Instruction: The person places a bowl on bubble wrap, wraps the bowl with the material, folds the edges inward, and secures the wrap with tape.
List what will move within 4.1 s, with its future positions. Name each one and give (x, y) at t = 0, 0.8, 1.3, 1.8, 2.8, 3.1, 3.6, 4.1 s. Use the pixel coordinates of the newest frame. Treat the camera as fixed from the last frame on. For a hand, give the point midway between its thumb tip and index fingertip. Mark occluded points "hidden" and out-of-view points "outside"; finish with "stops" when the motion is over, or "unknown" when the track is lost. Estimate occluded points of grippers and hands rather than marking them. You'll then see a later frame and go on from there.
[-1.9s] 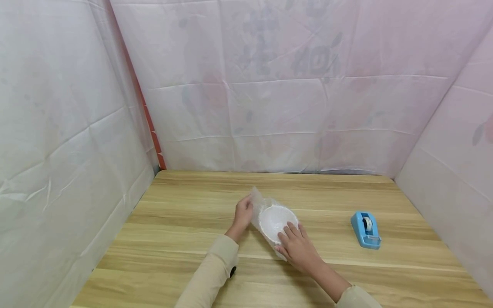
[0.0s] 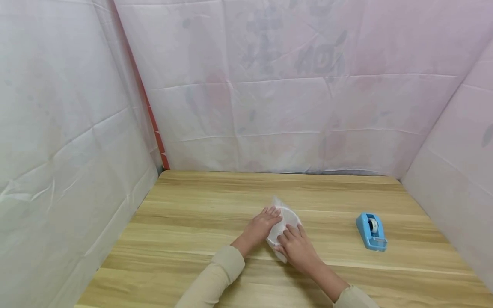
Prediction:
left hand: (286, 223) (288, 232) (291, 235) (291, 236) (288, 236) (290, 240) (293, 241) unknown

